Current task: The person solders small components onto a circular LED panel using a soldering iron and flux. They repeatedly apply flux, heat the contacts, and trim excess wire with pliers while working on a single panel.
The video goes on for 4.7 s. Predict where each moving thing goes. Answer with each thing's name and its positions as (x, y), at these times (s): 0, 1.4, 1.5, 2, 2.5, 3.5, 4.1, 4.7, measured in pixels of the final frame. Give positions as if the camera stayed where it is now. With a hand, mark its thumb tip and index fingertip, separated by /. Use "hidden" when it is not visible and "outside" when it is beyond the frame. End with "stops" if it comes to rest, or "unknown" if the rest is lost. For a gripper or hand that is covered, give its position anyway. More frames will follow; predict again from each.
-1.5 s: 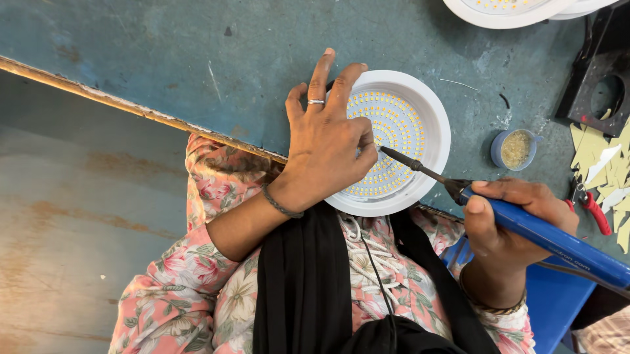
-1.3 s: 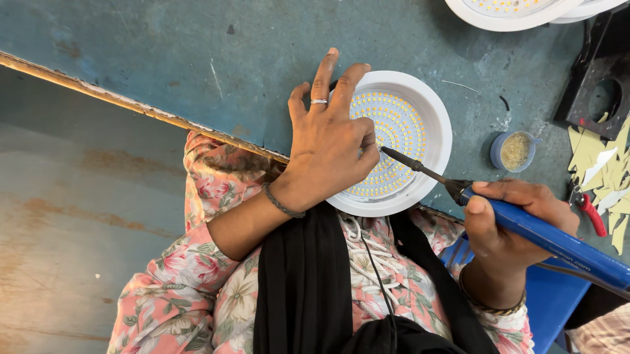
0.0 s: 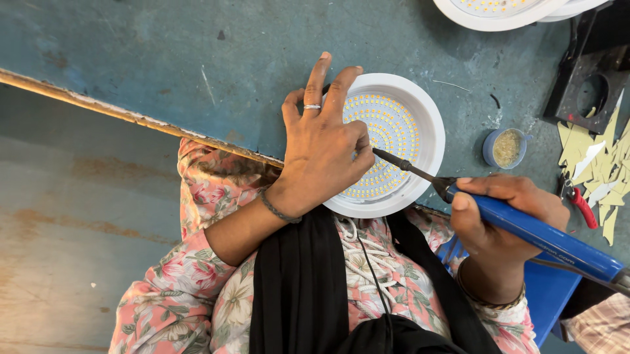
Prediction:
blue soldering iron: (484, 206) (587, 210) (592, 213) (598, 246) (598, 253) (624, 232) (578, 219) (580, 229)
left hand: (360, 145)/(351, 148) (431, 145)/(425, 145) (434, 147)/(428, 147) (438, 177)/(430, 175) (423, 192)/(429, 180) (435, 184)/(438, 175) (445, 179)/(447, 175) (449, 192)/(447, 183)
right hand: (456, 191)/(492, 195) (571, 200)/(627, 203) (578, 204)/outside (594, 245)/outside (598, 257)/outside (618, 243)/outside (563, 229)/(580, 199) (565, 241)/(581, 210)

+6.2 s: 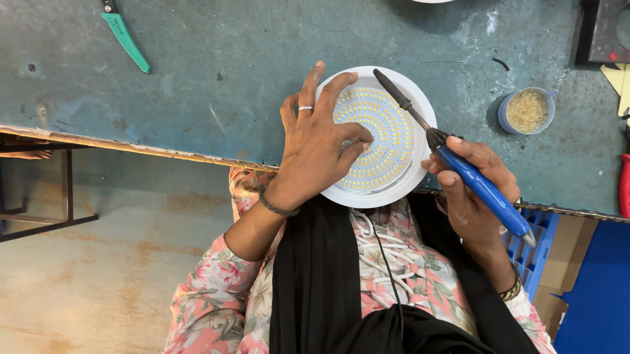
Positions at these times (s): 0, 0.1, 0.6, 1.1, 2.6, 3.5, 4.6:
blue soldering iron: (453, 159) (454, 160) (458, 163) (464, 162) (478, 142) (585, 87) (402, 89)
small blue flux cup: (526, 111) (526, 111) (526, 111) (526, 111) (526, 111) (515, 98) (367, 128)
left hand: (362, 148)/(363, 145) (361, 149)/(363, 146) (358, 151)/(354, 149) (353, 160)/(352, 155) (328, 147)/(324, 147) (345, 129)/(341, 126) (316, 123)/(311, 120)
right hand: (445, 175)/(453, 142) (445, 174)/(453, 145) (451, 180)/(462, 151) (445, 188)/(458, 156) (415, 148)/(457, 143) (486, 107)/(573, 80) (354, 155)/(377, 115)

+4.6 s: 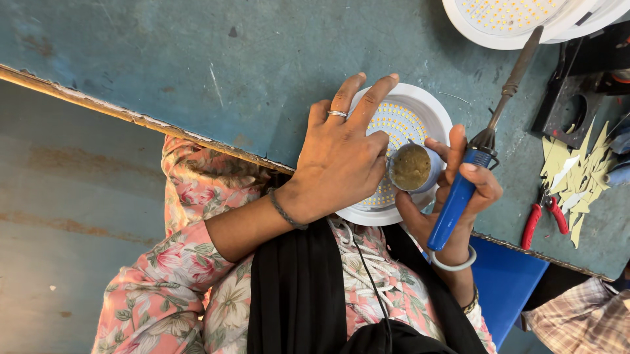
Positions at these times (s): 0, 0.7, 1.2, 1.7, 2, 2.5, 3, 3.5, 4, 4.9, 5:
blue soldering iron: (478, 155) (476, 157) (476, 159) (475, 164) (535, 184) (574, 207) (562, 205) (563, 214) (543, 246) (524, 232) (524, 231)
small blue flux cup: (412, 167) (411, 169) (410, 170) (411, 175) (455, 183) (517, 184) (510, 181) (506, 176) stops
left hand: (378, 156)/(371, 150) (378, 157)/(372, 149) (378, 158)/(371, 150) (378, 159)/(372, 153) (382, 161)/(371, 159) (383, 167)/(376, 169) (386, 168)/(379, 169) (387, 169)/(379, 170) (384, 164)/(376, 166) (389, 157)/(378, 160) (389, 157)/(378, 160)
right hand: (395, 190)/(458, 175) (394, 191)/(457, 175) (392, 191)/(458, 178) (393, 195)/(458, 182) (427, 200)/(517, 202) (487, 189)/(559, 210) (483, 188)/(551, 201) (515, 197)/(562, 209) (566, 251)/(588, 245) (495, 209)/(514, 210) (493, 209)/(512, 210)

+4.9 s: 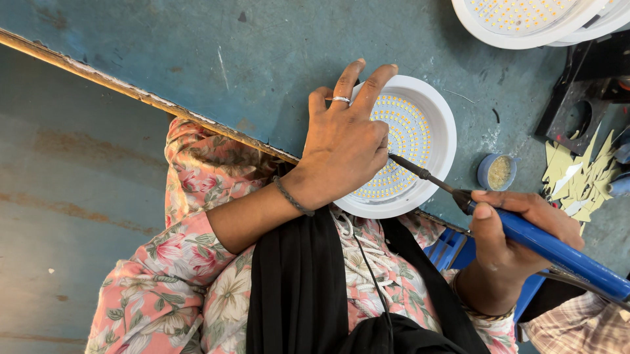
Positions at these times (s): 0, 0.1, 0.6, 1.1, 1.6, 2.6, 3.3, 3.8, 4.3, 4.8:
blue soldering iron: (504, 219) (504, 219) (518, 225) (504, 217) (550, 236) (579, 145) (606, 199) (517, 215) (522, 213) (530, 216)
right hand: (477, 196)/(496, 199) (475, 196)/(495, 199) (493, 201)/(513, 204) (481, 192)/(489, 191) (554, 209)/(560, 212) (586, 130)/(577, 133) (615, 185)/(600, 189) (500, 196)/(502, 198) (504, 196)/(507, 200) (510, 198)/(512, 200)

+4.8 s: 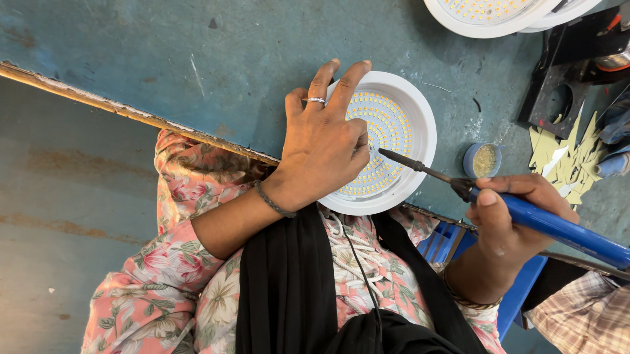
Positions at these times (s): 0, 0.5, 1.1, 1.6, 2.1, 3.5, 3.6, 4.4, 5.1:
blue soldering iron: (506, 204) (492, 198) (524, 203) (469, 167) (443, 167) (440, 161) (439, 161) (440, 163) (461, 179)
left hand: (360, 148)/(350, 147) (359, 144)/(348, 145) (361, 146)/(349, 148) (370, 149)/(368, 136) (350, 154)/(357, 142) (378, 152)/(376, 150) (378, 152)/(379, 147) (364, 162)/(369, 159) (367, 158)/(361, 154)
right hand: (485, 187)/(489, 189) (475, 180)/(477, 184) (529, 190)/(541, 190) (466, 194)/(479, 163) (429, 189)/(441, 166) (423, 179)/(433, 158) (424, 178)/(434, 158) (423, 182)/(434, 161) (437, 198)/(452, 177)

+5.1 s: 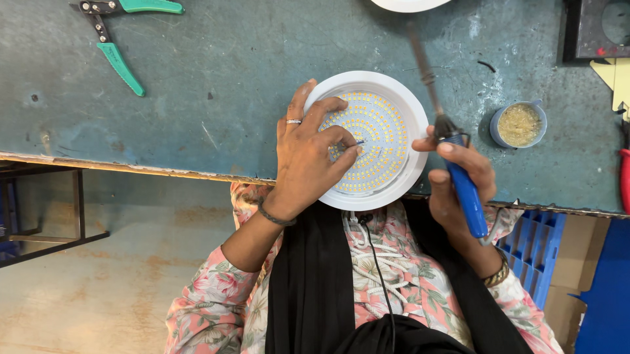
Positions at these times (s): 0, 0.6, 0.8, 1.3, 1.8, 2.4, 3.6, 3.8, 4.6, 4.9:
blue soldering iron: (452, 145) (390, 134) (391, 131) (398, 128) (416, 128) (586, 136) (441, 110) (439, 113) (431, 118) (438, 116)
small blue flux cup: (518, 125) (518, 125) (518, 125) (518, 125) (518, 125) (518, 125) (384, 135) (382, 136) (378, 139) (384, 137)
left hand: (356, 152)/(348, 149) (348, 152)/(345, 149) (350, 152)/(346, 150) (351, 147)/(345, 143) (353, 149)/(352, 144) (343, 156)/(343, 149) (343, 135)/(338, 132) stops
right hand: (429, 174)/(442, 145) (385, 157)/(380, 148) (386, 155)/(383, 144) (383, 158)/(388, 140) (396, 158)/(408, 142) (489, 151)/(570, 132) (381, 161)/(408, 132) (380, 164)/(406, 135) (379, 163)/(400, 140) (386, 162)/(407, 139)

